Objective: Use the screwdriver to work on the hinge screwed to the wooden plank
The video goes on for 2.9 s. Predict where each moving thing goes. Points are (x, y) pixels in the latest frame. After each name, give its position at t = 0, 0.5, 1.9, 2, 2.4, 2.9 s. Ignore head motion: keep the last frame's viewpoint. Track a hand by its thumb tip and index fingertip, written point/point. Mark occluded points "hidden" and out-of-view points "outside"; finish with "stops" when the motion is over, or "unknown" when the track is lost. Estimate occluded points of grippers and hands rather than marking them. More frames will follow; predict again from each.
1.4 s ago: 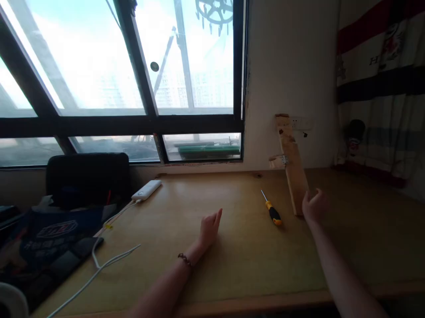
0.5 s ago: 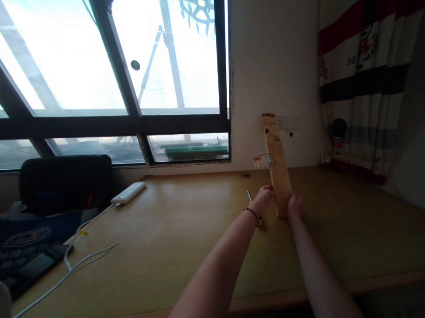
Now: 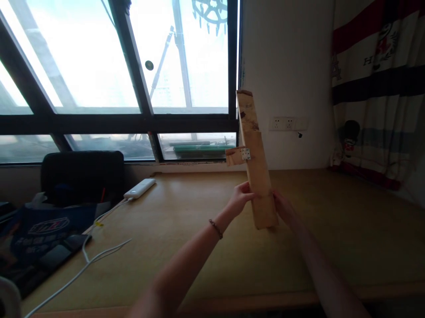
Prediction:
long wooden plank with metal hinge: (256, 160) (220, 201) stops
yellow and black screwdriver: (262, 208) (262, 208) (262, 208) (262, 208) (258, 204) (256, 196)
small wooden block: (234, 156) (203, 189) (202, 195) stops
left hand: (260, 197)/(261, 184) (214, 225)/(219, 213) (212, 220)/(215, 209) (209, 215)/(208, 205) (199, 207)/(197, 203) (200, 206)/(198, 202)

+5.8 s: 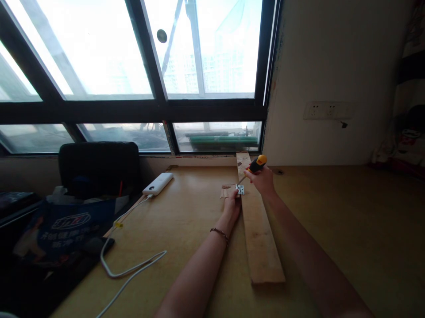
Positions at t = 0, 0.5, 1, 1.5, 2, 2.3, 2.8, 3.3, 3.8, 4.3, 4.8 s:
right hand: (244, 170)/(249, 169) (247, 170)/(253, 171) (252, 168)/(257, 171) (251, 168)/(256, 169) (247, 175)/(252, 168) (246, 171)/(252, 168) (245, 172)/(252, 172) (246, 174)/(249, 171) (246, 169)/(254, 168) (249, 169)/(255, 170) (252, 165)/(261, 163)

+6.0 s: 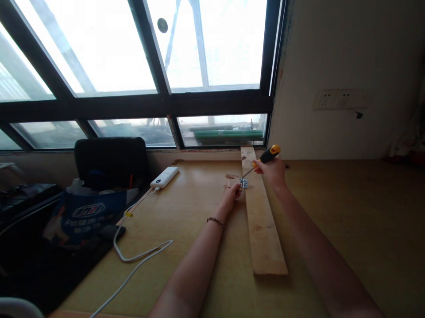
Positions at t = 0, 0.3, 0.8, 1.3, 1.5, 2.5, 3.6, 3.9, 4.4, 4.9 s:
yellow and black screwdriver: (262, 161) (262, 160) (277, 162) (282, 203) (282, 203) (280, 198) stops
right hand: (253, 159)/(263, 158) (252, 161)/(261, 158) (273, 167)/(273, 160) (286, 206)/(277, 203) (286, 206)/(276, 203) (239, 195)/(239, 172) (242, 190)/(240, 177) stops

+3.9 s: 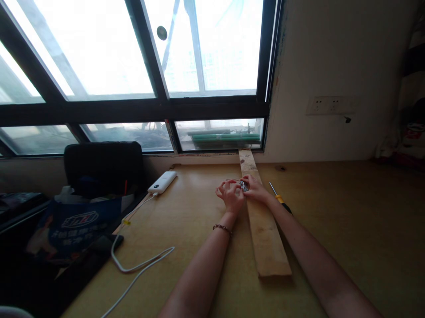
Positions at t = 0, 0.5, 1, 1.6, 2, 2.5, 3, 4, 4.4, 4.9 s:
left hand: (240, 191)/(242, 188) (241, 189)/(243, 188) (242, 188)/(242, 188) (243, 188)/(242, 188) (233, 184)/(235, 181) (240, 181)/(238, 181) stops

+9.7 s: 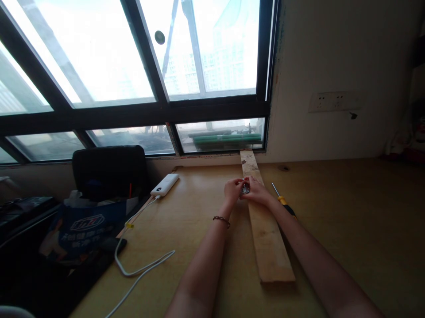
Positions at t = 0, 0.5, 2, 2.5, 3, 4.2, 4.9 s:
small wooden block: hidden (234, 191) (234, 192) (234, 192) (234, 191) (190, 190) (194, 200)
left hand: (244, 182)/(244, 182) (224, 187)/(224, 189) (208, 205)/(204, 203) (200, 200)/(199, 203) (205, 200)/(202, 202) (186, 192)/(185, 193) (187, 200)/(183, 203)
right hand: (241, 199)/(243, 182) (241, 199)/(243, 182) (241, 199)/(243, 183) (241, 199)/(243, 182) (241, 199)/(243, 182) (242, 191)/(246, 174) (262, 207)/(264, 197)

